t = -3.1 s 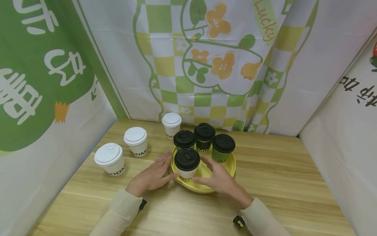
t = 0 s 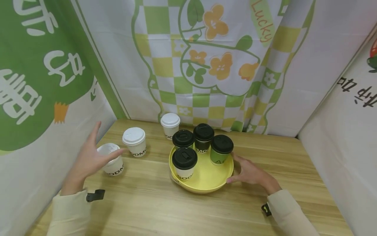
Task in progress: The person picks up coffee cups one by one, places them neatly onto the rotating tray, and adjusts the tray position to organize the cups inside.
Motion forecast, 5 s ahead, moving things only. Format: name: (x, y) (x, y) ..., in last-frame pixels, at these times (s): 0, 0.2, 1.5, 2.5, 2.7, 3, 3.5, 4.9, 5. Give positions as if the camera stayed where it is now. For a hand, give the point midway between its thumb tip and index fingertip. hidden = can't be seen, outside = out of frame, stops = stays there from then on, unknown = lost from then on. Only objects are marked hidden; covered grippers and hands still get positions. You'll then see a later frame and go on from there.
white cup with white lid: (111, 161) (111, 161) (110, 160) (114, 157) (118, 157) (126, 158) (141, 157) (184, 159) (185, 159)
white cup with black lid: (185, 164) (185, 164) (185, 164) (183, 161) (183, 160) (182, 157) (183, 147) (189, 138) (189, 137)
green cup with black lid: (221, 149) (221, 149) (221, 149) (222, 152) (222, 153) (223, 156) (219, 165) (210, 171) (210, 171)
black cup with black lid: (203, 138) (203, 138) (203, 138) (207, 139) (207, 139) (210, 139) (219, 143) (224, 152) (224, 152)
green cup with black lid: (183, 140) (183, 140) (183, 140) (186, 139) (187, 138) (190, 138) (200, 137) (210, 138) (210, 138)
left hand: (109, 134) (97, 142) (104, 155) (110, 153) (113, 153) (122, 153) (137, 152) (179, 154) (180, 154)

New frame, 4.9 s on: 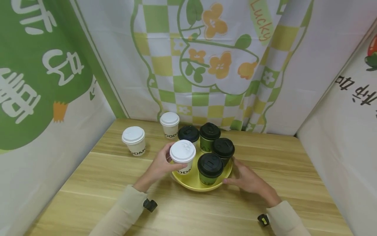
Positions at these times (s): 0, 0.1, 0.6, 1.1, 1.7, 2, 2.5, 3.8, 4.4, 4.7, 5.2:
white cup with white lid: (183, 157) (184, 158) (187, 160) (186, 161) (194, 158) (196, 157) (199, 156) stops
left hand: (178, 153) (180, 153) (183, 155) (180, 158) (187, 155) (190, 155) (193, 154) (163, 129) (164, 122) (165, 122) (167, 122)

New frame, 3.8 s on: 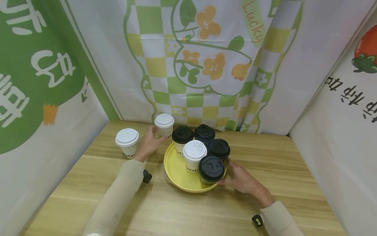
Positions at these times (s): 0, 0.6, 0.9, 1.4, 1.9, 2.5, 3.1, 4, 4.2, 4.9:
white cup with white lid: (165, 127) (165, 126) (165, 126) (166, 126) (164, 124) (160, 121) (157, 125) (158, 137) (161, 138) (169, 141)
white cup with black lid: (183, 140) (183, 140) (183, 140) (183, 140) (183, 140) (183, 140) (185, 138) (190, 134) stops
green cup with black lid: (211, 171) (211, 171) (211, 171) (211, 171) (211, 171) (211, 171) (208, 172) (201, 173) stops
black cup with black lid: (219, 151) (219, 151) (219, 151) (219, 151) (219, 151) (219, 151) (219, 153) (218, 160) stops
green cup with black lid: (204, 136) (204, 136) (204, 136) (204, 136) (204, 136) (204, 136) (207, 136) (211, 139) stops
left hand: (158, 130) (159, 123) (160, 123) (162, 123) (160, 121) (156, 118) (155, 121) (154, 134) (156, 134) (165, 137)

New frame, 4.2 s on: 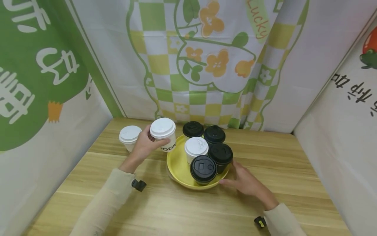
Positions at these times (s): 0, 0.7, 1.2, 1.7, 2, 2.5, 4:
white cup with white lid: (164, 135) (172, 138) (174, 141) (175, 145) stops
left hand: (159, 131) (168, 135) (170, 138) (170, 141) (170, 141) (172, 142) (124, 132)

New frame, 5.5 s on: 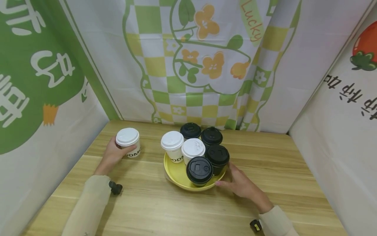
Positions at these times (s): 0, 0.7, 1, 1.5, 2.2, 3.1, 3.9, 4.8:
white cup with white lid: (173, 147) (174, 146) (174, 145) (175, 144) (175, 144) (177, 140) stops
white cup with white lid: (129, 142) (129, 142) (131, 143) (135, 144) (149, 148) (163, 152) (166, 154) (169, 156)
white cup with black lid: (190, 133) (192, 133) (193, 133) (194, 132) (195, 132) (197, 133) stops
green cup with black lid: (199, 172) (198, 172) (196, 172) (194, 171) (194, 171) (189, 171) stops
black cup with black lid: (217, 159) (217, 161) (216, 161) (215, 162) (215, 163) (213, 165) stops
left hand: (126, 138) (126, 138) (128, 138) (131, 140) (145, 145) (159, 149) (163, 150) (165, 152)

